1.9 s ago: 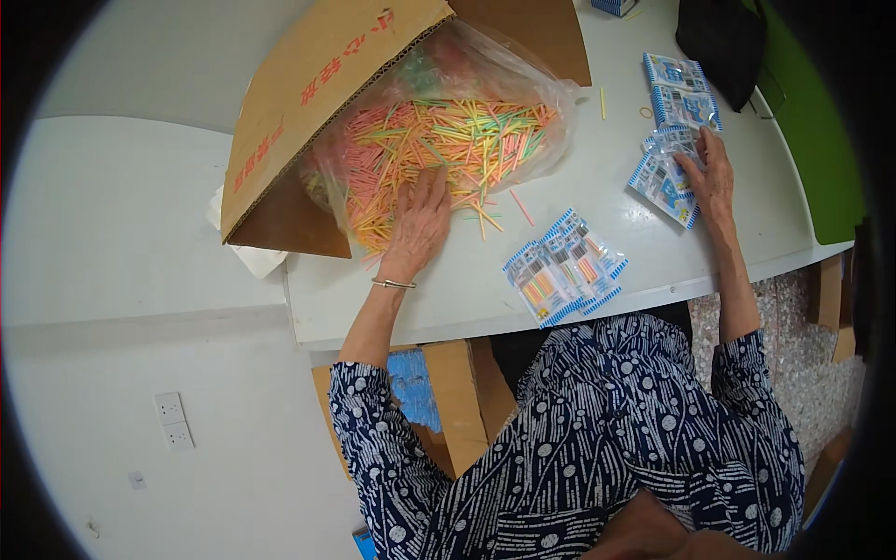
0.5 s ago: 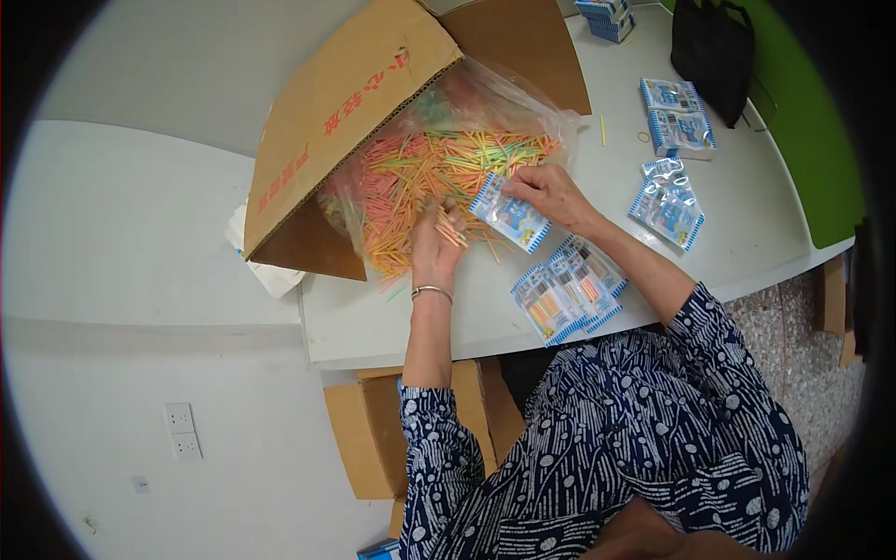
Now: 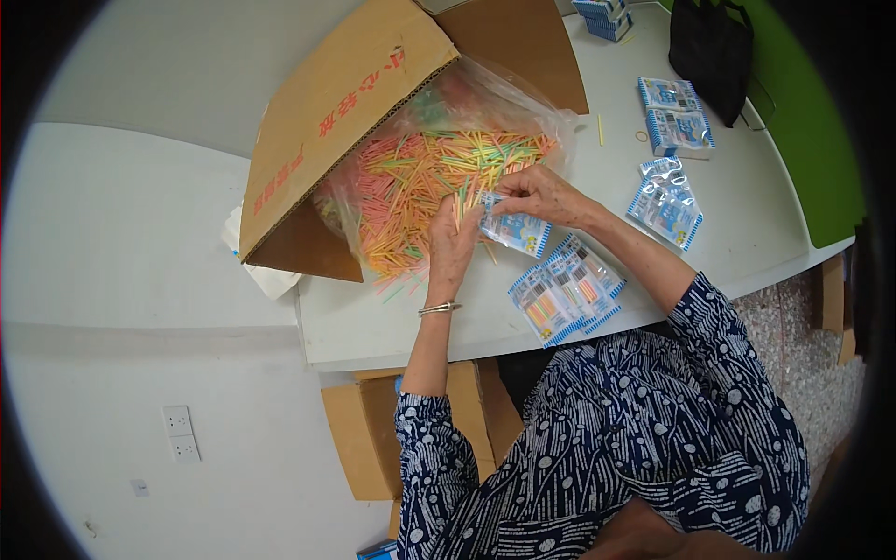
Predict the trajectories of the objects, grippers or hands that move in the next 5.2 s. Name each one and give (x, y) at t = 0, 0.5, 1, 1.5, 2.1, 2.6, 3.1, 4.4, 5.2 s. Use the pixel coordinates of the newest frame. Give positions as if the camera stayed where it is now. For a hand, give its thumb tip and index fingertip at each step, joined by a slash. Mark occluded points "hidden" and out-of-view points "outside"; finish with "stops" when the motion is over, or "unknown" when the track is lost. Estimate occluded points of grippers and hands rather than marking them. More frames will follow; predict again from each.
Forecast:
blue and white plastic packet: (514, 225) (503, 219) (506, 231) (508, 230) (512, 230) (515, 241) (513, 244) (500, 229) (507, 212)
bunch of colorful sticks: (466, 200) (460, 204) (431, 218) (427, 215) (431, 217) (435, 222) (440, 224) (460, 210) hidden
left hand: (479, 208)/(476, 204) (476, 203)/(476, 207) (404, 196)/(417, 196) (405, 196)/(422, 197) (417, 198)/(432, 196) (423, 204)/(440, 199) (430, 204)/(453, 203) (427, 198)/(447, 192) (451, 170)/(452, 157)
right hand: (497, 210)/(513, 208) (501, 209)/(510, 203) (501, 222)/(504, 228) (502, 226)/(497, 231) (507, 227)/(503, 235) (510, 231)/(506, 239) (509, 233)/(505, 241) (498, 215)/(488, 217) (512, 199)/(499, 199)

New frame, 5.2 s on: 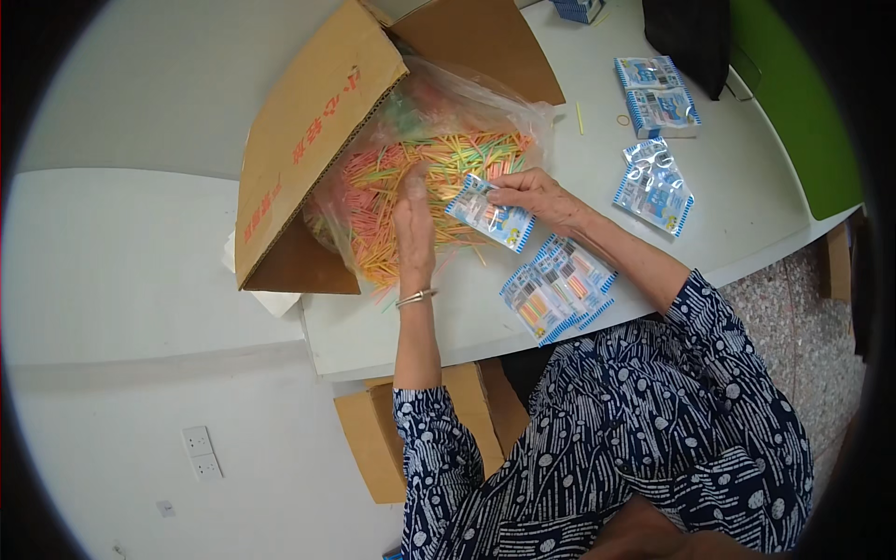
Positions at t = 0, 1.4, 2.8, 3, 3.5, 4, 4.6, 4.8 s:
blue and white plastic packet: (491, 213) (497, 265) (515, 317) stops
blue and white plastic packet: hidden hidden (649, 178) (646, 181) (626, 187) (573, 199) (486, 187) (475, 186)
left hand: (424, 181)/(426, 167) (495, 249)/(485, 224) (453, 238)/(453, 215) (420, 230)/(417, 204) (425, 216)/(424, 196) (419, 225)/(420, 206) (400, 202)/(406, 195) (411, 198)/(415, 194)
right hand: (489, 202)/(478, 202) (503, 280)/(522, 279) (663, 186)/(666, 170) (660, 181)/(667, 174) (637, 183)/(643, 179) (583, 192)/(590, 199) (489, 176)/(485, 184) (473, 175)/(471, 178)

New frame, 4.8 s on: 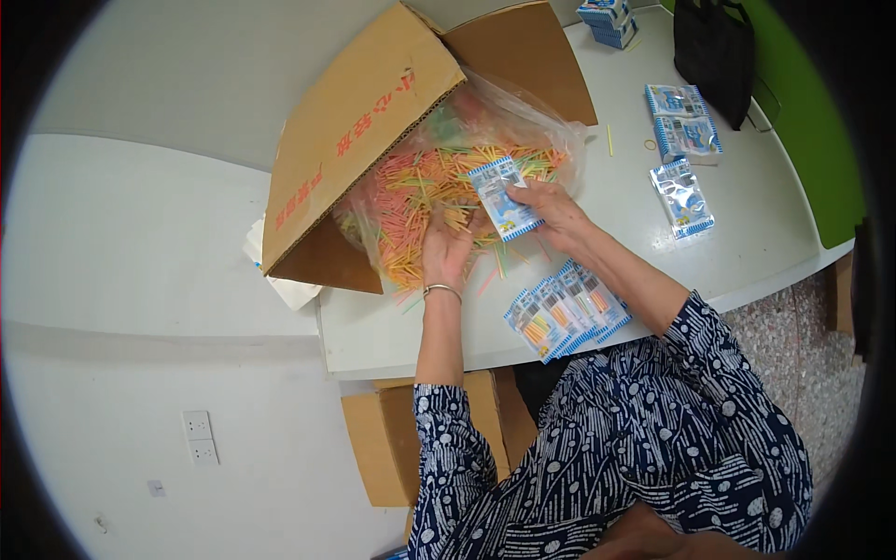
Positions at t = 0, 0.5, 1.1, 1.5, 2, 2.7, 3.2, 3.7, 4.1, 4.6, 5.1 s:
blue and white plastic packet: (507, 197) (516, 206) (520, 216) (519, 220) (530, 231) (538, 242) (541, 238) (543, 248) (541, 246) (527, 241) (511, 228)
bunch of colorful sticks: (455, 218) (448, 213) (443, 202) (434, 207) (441, 209) (465, 202) (441, 230) (455, 216) (467, 222) (474, 218) (514, 230)
left hand: (442, 204)/(446, 201) (457, 199)/(461, 195) (453, 200)/(456, 195) (430, 189)/(452, 191) (434, 190)/(460, 193) (474, 190)/(505, 194) (445, 211)/(472, 206) (466, 204)/(493, 206) (484, 206)/(511, 205) (486, 209)/(501, 197) (469, 200)/(478, 194)
right hand: (506, 187)/(504, 190) (519, 200)/(515, 203) (521, 207)/(519, 213) (521, 212)/(516, 217) (527, 215)/(526, 223) (537, 233)/(532, 245) (543, 229)/(535, 242) (545, 238)/(538, 249) (545, 237)/(536, 247) (530, 231)/(528, 245) (514, 215)/(504, 219)

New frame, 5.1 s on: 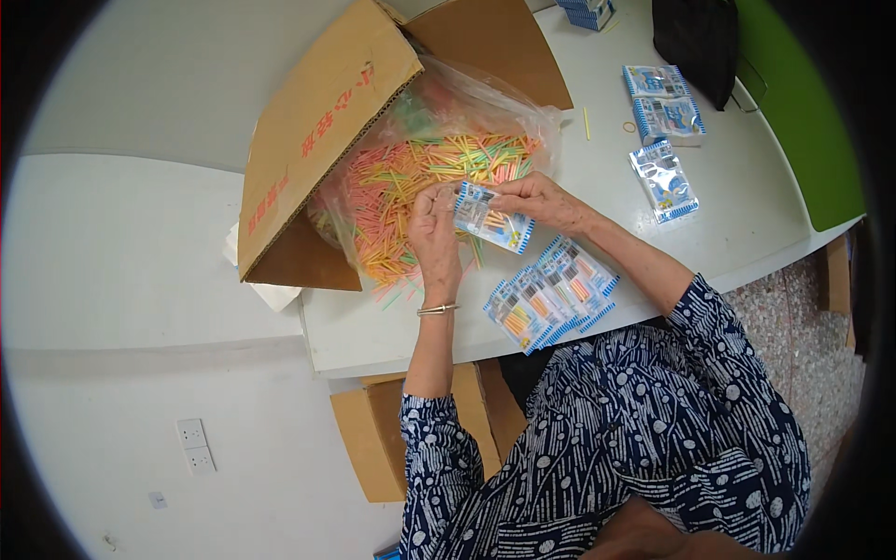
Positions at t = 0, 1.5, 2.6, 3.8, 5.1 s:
blue and white plastic packet: (491, 217) (500, 221) (502, 243) (510, 312) (510, 312)
bunch of colorful sticks: (494, 218) (509, 228) (511, 250) (509, 316) (509, 316)
left hand: (445, 190)/(454, 183) (502, 213)/(485, 187) (503, 236)/(484, 209) (485, 292)/(455, 271) (494, 195)/(463, 188)
right hand: (493, 204)/(483, 208) (506, 244)/(510, 246) (511, 266)/(518, 268) (669, 180)/(686, 164) (678, 165)/(684, 154)

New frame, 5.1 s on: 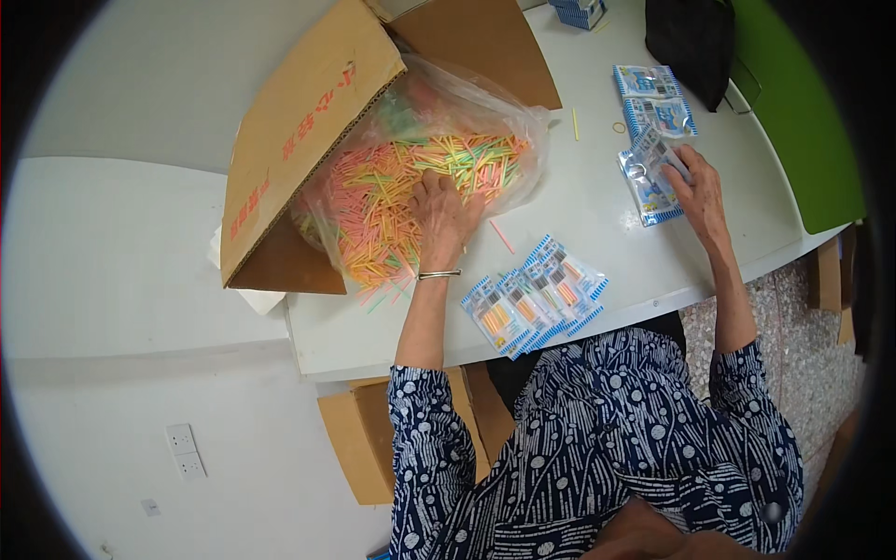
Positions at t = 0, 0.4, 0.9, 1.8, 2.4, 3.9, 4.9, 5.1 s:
blue and white plastic packet: (659, 164) (595, 183) (594, 196) (463, 159) (466, 165) (477, 181) (489, 199) (492, 202)
bunch of colorful sticks: hidden hidden hidden (427, 178) (401, 174) (404, 183) (396, 185) (396, 179)
left hand: (479, 196)/(447, 189) (455, 192)/(449, 177) (435, 192)/(428, 182) (428, 167)/(430, 170) (405, 172)/(422, 169) (411, 176)/(421, 173) (379, 168)/(401, 167) (382, 161)/(399, 158)
right hand: (668, 166)/(674, 155) (604, 183)/(609, 181) (603, 195)/(609, 191) (461, 157)/(452, 153) (472, 164)/(468, 158) (471, 174)/(472, 180) (485, 192)/(479, 195) (488, 196)/(478, 200)

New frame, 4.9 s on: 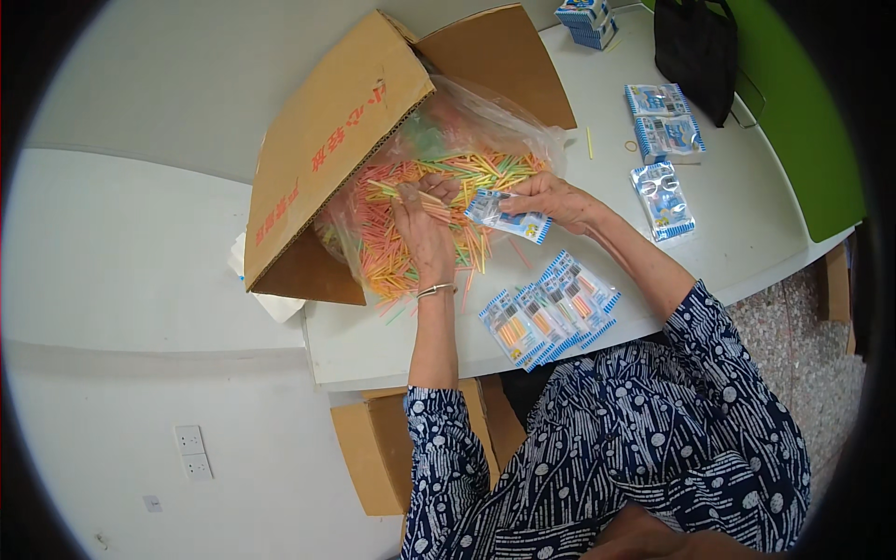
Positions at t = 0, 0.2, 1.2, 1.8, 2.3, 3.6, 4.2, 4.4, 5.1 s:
blue and white plastic packet: (507, 216) (510, 219) (513, 225) (514, 234) (516, 234) (499, 222) (503, 224) (499, 222) (512, 325)
bunch of colorful sticks: (419, 200) (419, 194) (438, 209) (444, 207) (456, 209) (503, 225) (506, 228) (504, 229) (511, 328)
left hand: (403, 183)/(423, 183) (407, 177)/(423, 174) (425, 193)/(440, 191) (439, 193)/(454, 194) (463, 202)/(477, 193) (461, 195)/(468, 193) (475, 206)/(483, 208) (484, 208)/(477, 198) (501, 307)/(486, 287)
right hand: (504, 208)/(497, 212) (506, 212)/(497, 216) (513, 219)/(514, 224) (514, 227)/(516, 236) (515, 225)/(514, 234) (511, 232)/(498, 229) (512, 234)/(500, 232) (513, 232)/(500, 231) (662, 197)/(675, 183)

